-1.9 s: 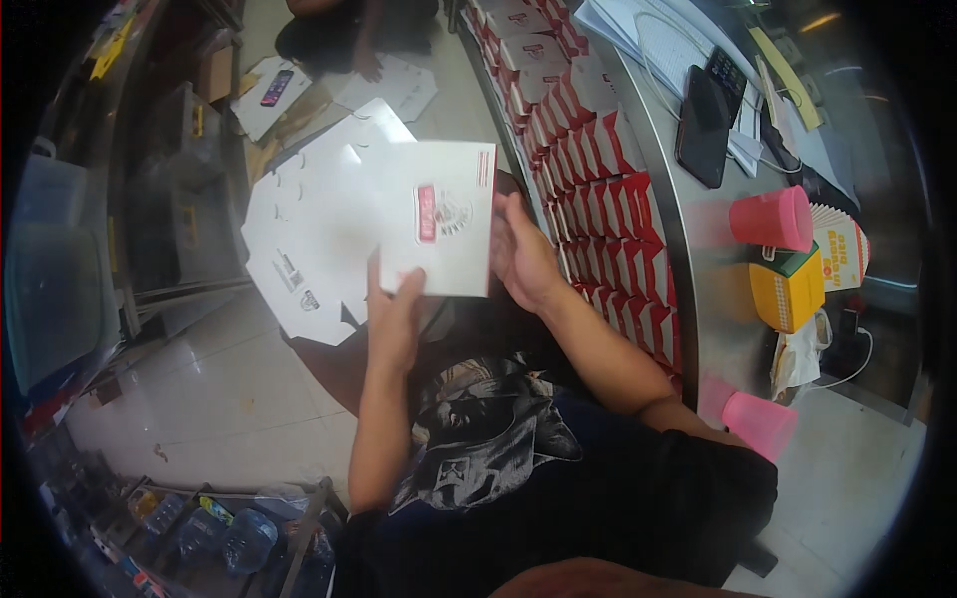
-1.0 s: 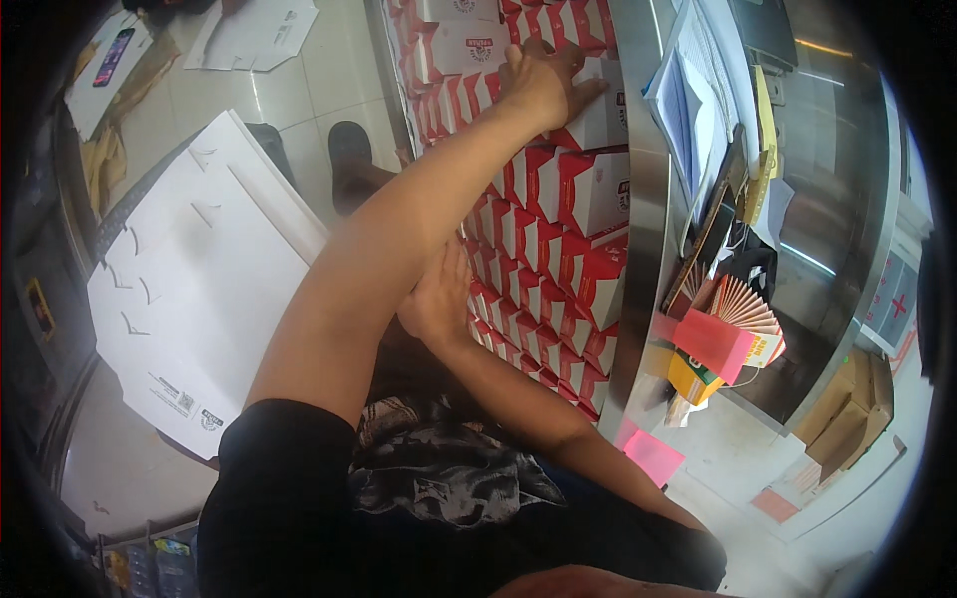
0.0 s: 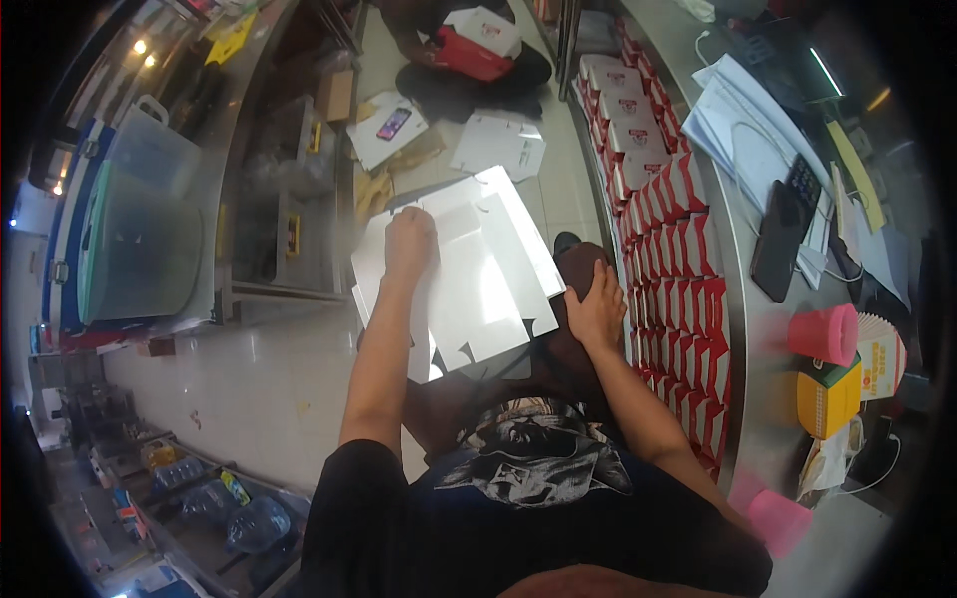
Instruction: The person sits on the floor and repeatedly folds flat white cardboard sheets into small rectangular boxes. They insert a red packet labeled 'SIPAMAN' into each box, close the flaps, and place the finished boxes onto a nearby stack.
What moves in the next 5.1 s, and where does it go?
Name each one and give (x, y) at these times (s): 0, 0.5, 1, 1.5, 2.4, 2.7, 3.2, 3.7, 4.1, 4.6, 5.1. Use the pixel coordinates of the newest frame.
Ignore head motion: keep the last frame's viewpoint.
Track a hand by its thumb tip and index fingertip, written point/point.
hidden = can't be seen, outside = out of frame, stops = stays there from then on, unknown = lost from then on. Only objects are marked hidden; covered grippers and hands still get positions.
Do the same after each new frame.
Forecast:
red and white cardboard box (folded from a flat sheet): (453, 280) (454, 282) (458, 283) (466, 305) (471, 325) (458, 311) (455, 284) (453, 284) (445, 295) (485, 319) (409, 316)
left hand: (432, 234)/(429, 222) (437, 242)/(431, 230) (463, 253)/(450, 212) (467, 276)/(461, 240) (487, 304)/(484, 287) (456, 269)/(459, 256) (513, 349)/(508, 301) (492, 350)/(493, 330) (462, 315)/(453, 317) (479, 375)/(490, 367) (407, 375)/(433, 314)

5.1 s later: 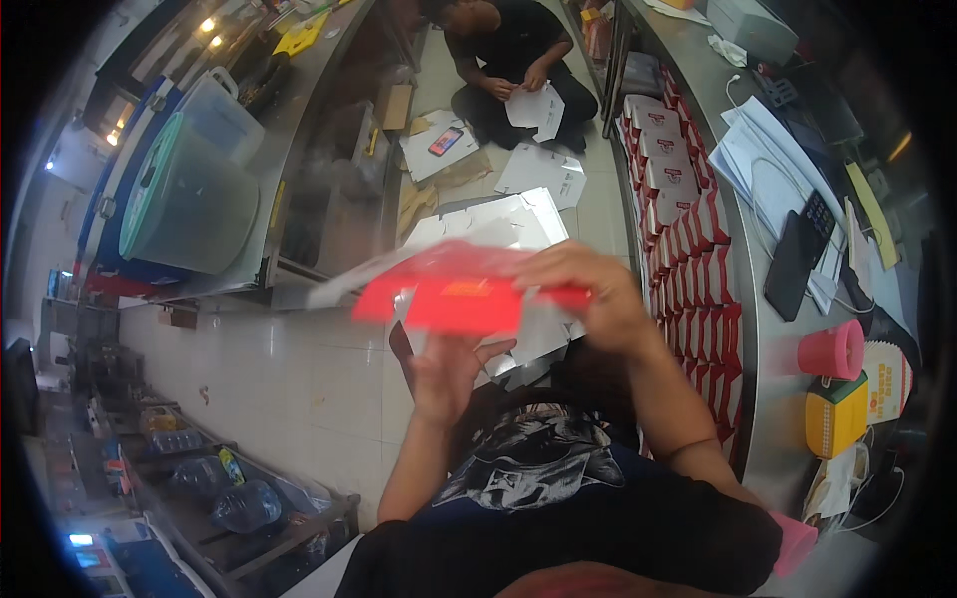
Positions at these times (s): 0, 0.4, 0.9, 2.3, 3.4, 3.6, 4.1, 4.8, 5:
red and white cardboard box (folded from a flat sheet): (456, 292) (431, 313) (433, 304) (549, 273) (507, 280) (563, 301) (543, 319) (451, 279) (455, 288)
left hand: (444, 349)/(474, 301) (411, 305)/(417, 280) (456, 304)/(466, 281) (526, 340)/(509, 271) (492, 321)/(477, 279) (479, 335)/(480, 300) (409, 306)/(392, 273) (445, 301)/(451, 283) (436, 310)/(443, 284)
right hand: (546, 291)/(525, 281) (511, 337)/(494, 298) (495, 320)/(495, 292) (609, 241)/(618, 226) (621, 251)/(604, 234) (638, 247)/(608, 258) (595, 285)/(589, 276) (495, 332)/(466, 311) (498, 345)/(463, 305)

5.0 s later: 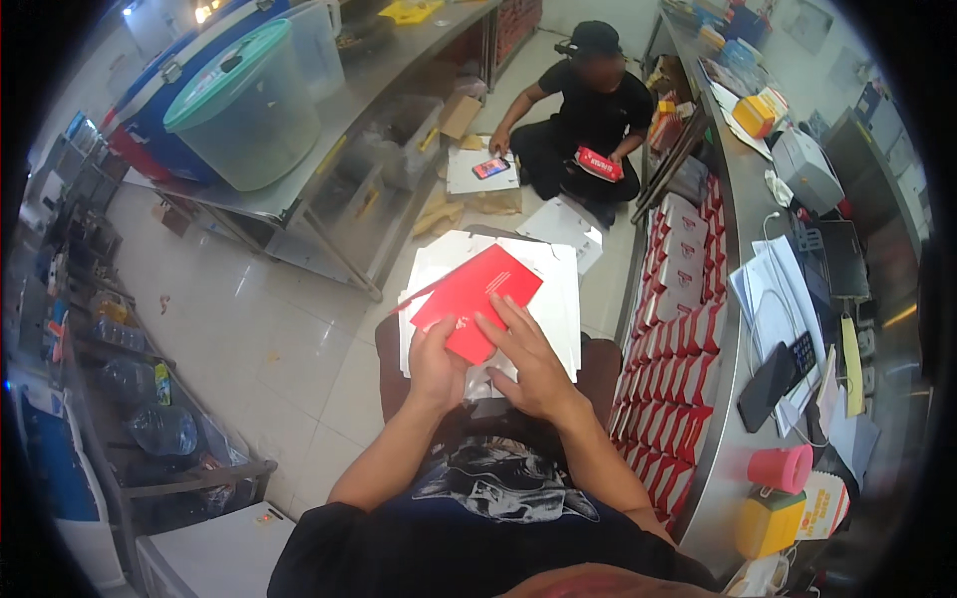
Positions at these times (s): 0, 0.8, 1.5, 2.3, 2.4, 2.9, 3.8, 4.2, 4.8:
red and white cardboard box (folded from a flat sheet): (476, 303) (479, 331) (497, 323) (514, 326) (510, 323) (520, 301) (531, 293) (518, 300) (520, 315)
left hand: (450, 316)/(464, 296) (482, 320)/(496, 305) (504, 358)/(511, 340) (483, 340)/(457, 310) (488, 341)/(469, 311) (483, 337)/(466, 306) (497, 341)/(480, 309) (490, 346)/(472, 314) (495, 348)/(471, 317)
right hand: (492, 370)/(479, 321) (507, 354)/(516, 328) (532, 351)/(539, 316) (512, 349)/(532, 353) (505, 356)/(526, 357) (505, 365)/(512, 351) (506, 354)/(508, 321) (508, 351)/(517, 316) (509, 362)/(516, 319)

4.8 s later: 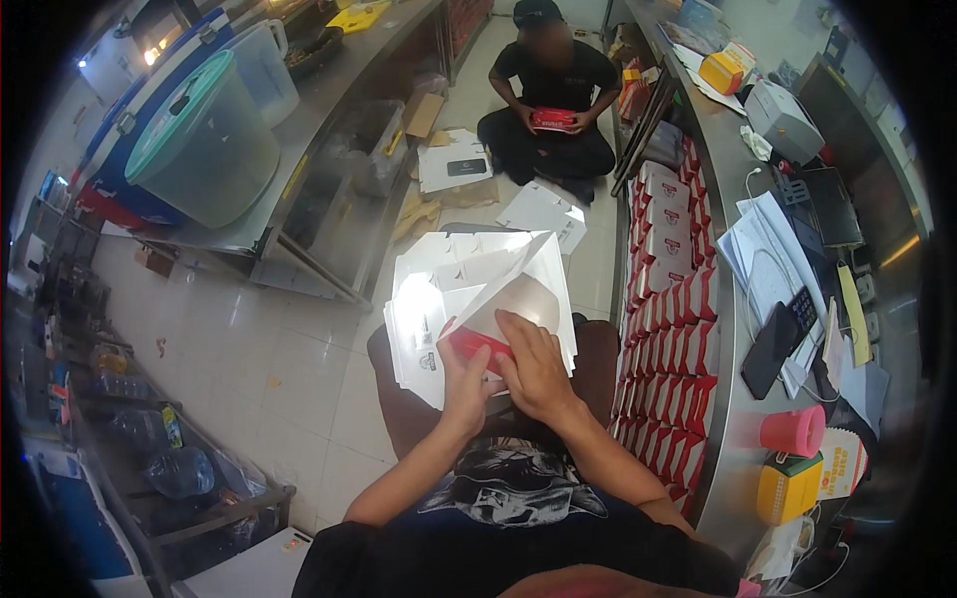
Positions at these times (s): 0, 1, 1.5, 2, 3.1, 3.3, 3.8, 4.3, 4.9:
red and white cardboard box (folded from a flat sheet): (505, 311) (519, 342) (527, 354) (502, 401) (510, 337) (500, 342) (497, 334) (543, 333) (526, 337)
left hand: (485, 348)/(457, 320) (413, 326)/(440, 319) (434, 328)/(461, 323) (477, 363)/(477, 347) (481, 355)/(480, 336) (466, 346)/(473, 336) (470, 342)/(458, 325) (484, 353)/(471, 318) (472, 330)/(462, 307)
right hand: (501, 361)/(501, 317) (588, 328)/(590, 317) (597, 335)/(591, 326) (538, 372)/(526, 368) (588, 321)/(576, 309) (559, 329)/(562, 308) (556, 332)/(556, 304) (592, 322)/(581, 307) (566, 339)/(558, 322)

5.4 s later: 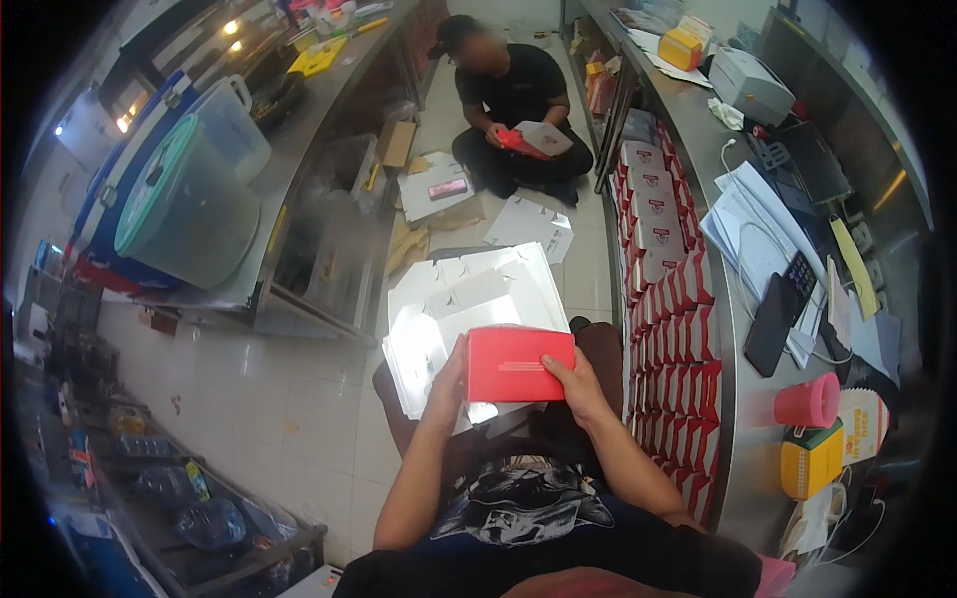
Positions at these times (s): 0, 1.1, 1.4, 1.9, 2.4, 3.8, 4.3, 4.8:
red and white cardboard box (folded from a flat sheet): (519, 365) (506, 383) (495, 377) (512, 322) (587, 228) (674, 278) (673, 258) (673, 258)
flat white cardboard box sheet: (471, 311) (471, 311) (471, 311) (471, 311) (471, 311) (471, 311) (471, 311) (470, 343)
left hand: (461, 354)/(466, 334) (462, 378)/(460, 367) (441, 370)/(443, 355) (481, 351)/(472, 325) (554, 246)/(540, 233) (665, 281)/(660, 256) (624, 254)/(620, 236) (497, 427)/(502, 387)
right hand: (544, 357)/(548, 344) (529, 385)/(535, 348) (523, 378)/(525, 356) (502, 394)/(527, 348) (586, 352)/(614, 334) (599, 351)/(617, 345) (598, 329)/(609, 330) (583, 333)/(588, 331)

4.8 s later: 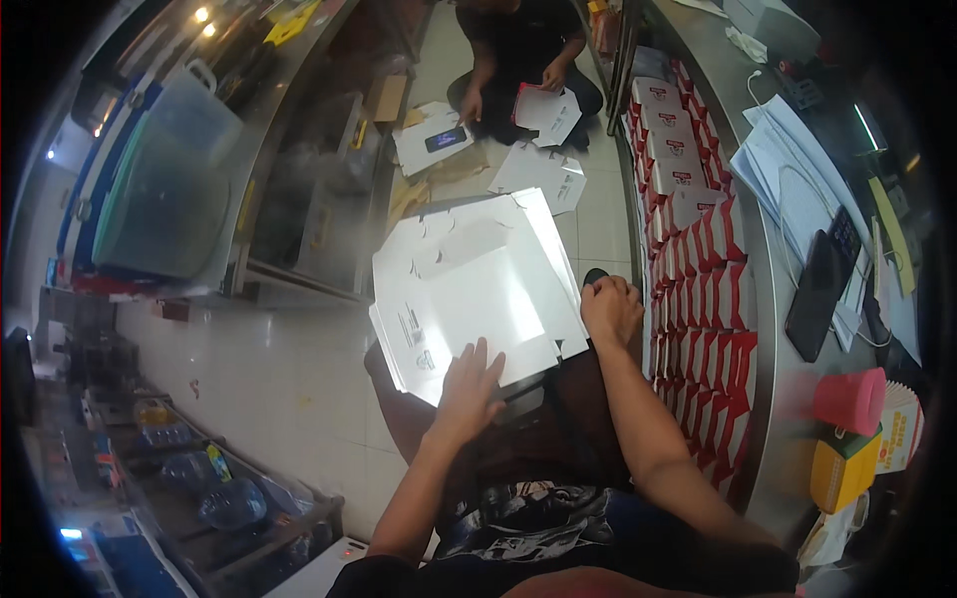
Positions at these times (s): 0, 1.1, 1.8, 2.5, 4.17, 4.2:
flat white cardboard box sheet: (476, 302) (470, 303) (470, 314) (496, 325) (424, 202) (424, 202)
left hand: (498, 400)/(500, 355) (511, 360)/(512, 353) (473, 377)/(480, 370) (510, 428)/(512, 415) (454, 192)/(471, 195) (454, 192)/(472, 196)
right hand: (595, 290)/(601, 288) (626, 296)/(632, 292) (645, 282)/(642, 281) (584, 284)/(575, 264) (487, 200)/(487, 190) (487, 199)/(487, 189)

